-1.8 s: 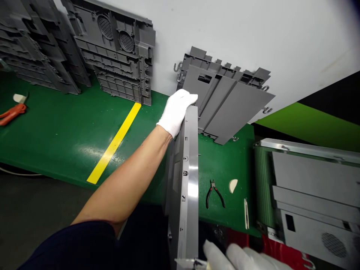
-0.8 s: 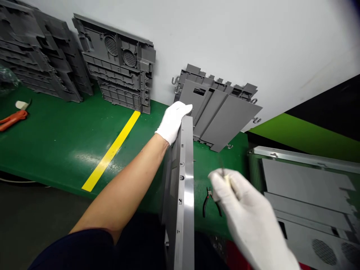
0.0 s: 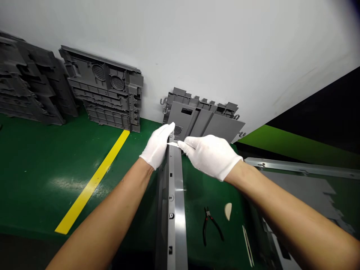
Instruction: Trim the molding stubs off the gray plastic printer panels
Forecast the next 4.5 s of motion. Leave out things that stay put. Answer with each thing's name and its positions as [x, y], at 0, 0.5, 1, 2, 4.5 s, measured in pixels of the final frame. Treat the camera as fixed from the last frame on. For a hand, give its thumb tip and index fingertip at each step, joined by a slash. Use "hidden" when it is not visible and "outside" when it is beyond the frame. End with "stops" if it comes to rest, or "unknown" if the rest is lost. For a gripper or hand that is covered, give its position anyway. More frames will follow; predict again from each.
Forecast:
gray plastic printer panel: [175, 217] [174, 210] [174, 212] [175, 214] [165, 211]
cream-handled craft knife: [181, 146] [181, 146] [182, 147] [183, 149] [186, 201]
right hand: [180, 144]/[191, 154] [180, 146]/[194, 153] [181, 148]/[196, 152] [182, 151]/[199, 156] [168, 225]/[192, 224]

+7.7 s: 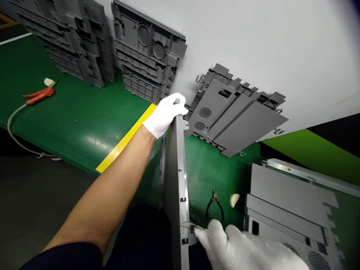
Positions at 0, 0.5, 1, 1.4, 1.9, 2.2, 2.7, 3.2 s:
gray plastic printer panel: [177, 191] [177, 191] [176, 192] [176, 185] [174, 176] stops
cream-handled craft knife: hidden hidden [199, 231] [225, 180] [185, 114] [186, 115] [187, 119] [202, 103]
left hand: [186, 113]/[181, 109] [186, 113]/[180, 109] [186, 113]/[181, 109] [189, 97]/[183, 110] [181, 85]/[185, 106] [184, 85]/[185, 107] [185, 87]/[185, 108] [190, 111]/[190, 107]

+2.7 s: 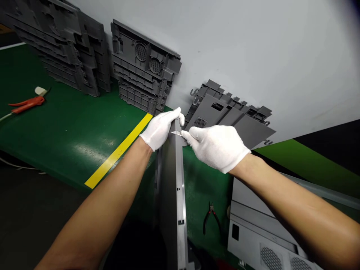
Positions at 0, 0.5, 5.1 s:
gray plastic printer panel: [173, 199] [172, 195] [164, 112]
cream-handled craft knife: [183, 134] [197, 122] [238, 229]
black and red cutting pliers: [211, 218] [211, 218] [209, 207]
left hand: [181, 105]/[182, 124] [187, 127]/[186, 123] unknown
right hand: [184, 136]/[197, 143] [199, 120]/[200, 141] [217, 224]/[217, 217]

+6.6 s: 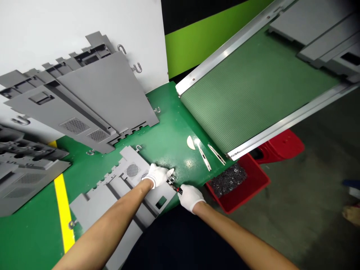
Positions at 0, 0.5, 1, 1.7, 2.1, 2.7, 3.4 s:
gray plastic printer panel: [123, 204] [123, 204] [122, 203] [121, 201] [123, 200] [125, 198] [123, 196]
black and red cutting pliers: [178, 190] [177, 189] [177, 188] [176, 178] [186, 177] [176, 170] [142, 154]
right hand: [179, 194]/[182, 194] [180, 194]/[182, 194] [181, 193]/[182, 193] [175, 186]/[178, 182] [185, 182]/[185, 184] [172, 170]/[176, 177] [137, 157]/[147, 162]

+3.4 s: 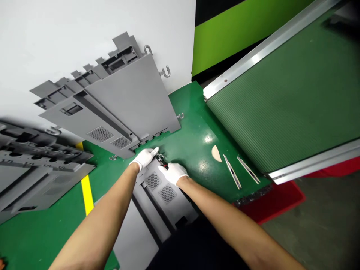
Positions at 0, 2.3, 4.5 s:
gray plastic printer panel: [147, 211] [144, 212] [161, 205]
black and red cutting pliers: [164, 163] [164, 166] [216, 190]
left hand: [161, 148]/[155, 158] [167, 152]/[161, 155] [163, 176]/[158, 176]
right hand: [159, 166]/[168, 171] [162, 166]/[169, 173] [215, 194]/[219, 199]

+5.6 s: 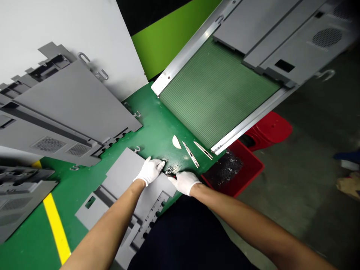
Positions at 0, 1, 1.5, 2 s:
left hand: [166, 163]/[164, 169] [175, 170]/[169, 172] [195, 156]/[190, 162] [133, 142]/[130, 147]
right hand: [169, 178]/[178, 180] [168, 178]/[178, 180] [175, 174]/[180, 180] [174, 178]/[179, 185]

